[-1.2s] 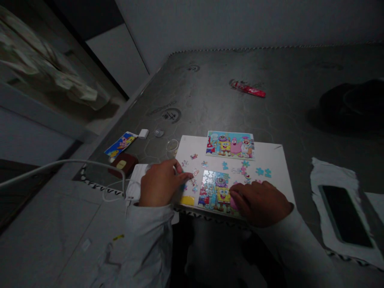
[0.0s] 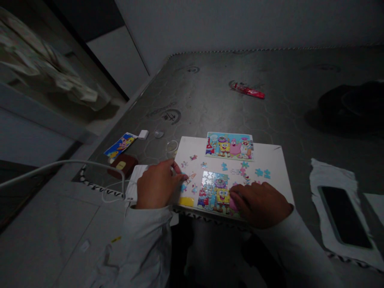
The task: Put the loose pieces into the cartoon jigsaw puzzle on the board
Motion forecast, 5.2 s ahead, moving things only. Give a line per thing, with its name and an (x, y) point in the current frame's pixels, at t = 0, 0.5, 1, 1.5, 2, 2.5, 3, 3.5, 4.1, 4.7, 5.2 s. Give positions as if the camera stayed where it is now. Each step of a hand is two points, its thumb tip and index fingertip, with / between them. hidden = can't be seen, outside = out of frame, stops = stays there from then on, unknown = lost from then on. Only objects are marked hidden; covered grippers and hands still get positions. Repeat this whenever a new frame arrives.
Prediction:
left hand: (186, 177)/(177, 175) (187, 179)/(180, 179) (186, 178)/(179, 181) (187, 178)/(179, 183) (186, 182)/(183, 178) (186, 183)/(184, 181) (187, 180)/(184, 177) (182, 172)/(180, 171) (179, 174)/(178, 172) (185, 179)/(182, 172) (185, 183)/(196, 171)

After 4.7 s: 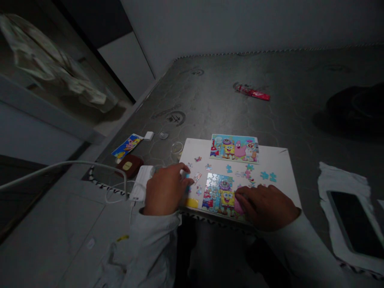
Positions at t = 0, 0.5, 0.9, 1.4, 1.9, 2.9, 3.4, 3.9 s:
left hand: (190, 181)/(187, 174) (189, 185)/(200, 172) (191, 183)/(198, 174) (194, 185)/(195, 173) stops

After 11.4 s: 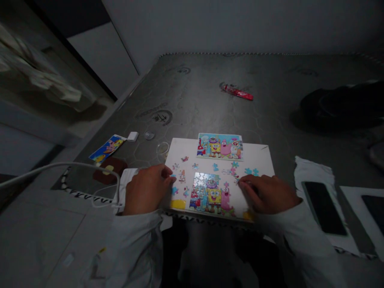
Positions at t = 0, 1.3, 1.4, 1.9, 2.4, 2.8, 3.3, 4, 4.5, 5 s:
left hand: (171, 179)/(170, 176) (171, 178)/(170, 175) (171, 178)/(170, 174) (170, 177)/(170, 174) (166, 169)/(169, 164) (160, 170)/(168, 160) (163, 171)/(169, 174) (162, 170)/(166, 173) (166, 166)/(170, 165) (169, 167)/(172, 165)
right hand: (244, 184)/(241, 183) (258, 184)/(263, 184) (258, 183)/(263, 185) (258, 183)/(265, 187) (255, 185)/(259, 185) (254, 184)/(257, 184) (245, 184)/(247, 179) (240, 186)/(240, 181) (237, 187)/(238, 182) (238, 186)/(237, 180)

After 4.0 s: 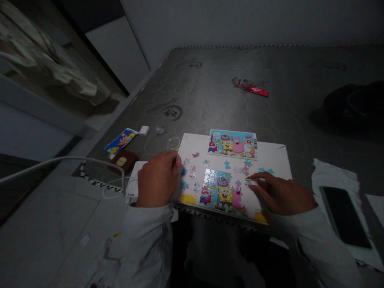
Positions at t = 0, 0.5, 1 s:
left hand: (174, 164)/(178, 167) (179, 161)/(182, 160) (181, 161)/(184, 160)

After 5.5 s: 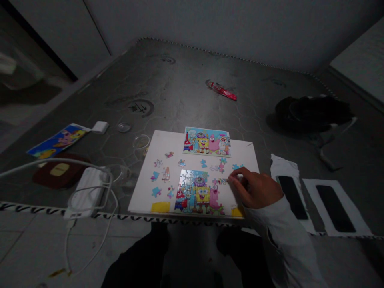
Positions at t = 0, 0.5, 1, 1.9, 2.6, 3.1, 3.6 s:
right hand: (231, 179)/(233, 177) (232, 179)/(233, 177) (225, 183)/(225, 179) (224, 184)/(230, 184) (228, 186)/(225, 177) (224, 189)/(227, 181) (226, 190)/(225, 181)

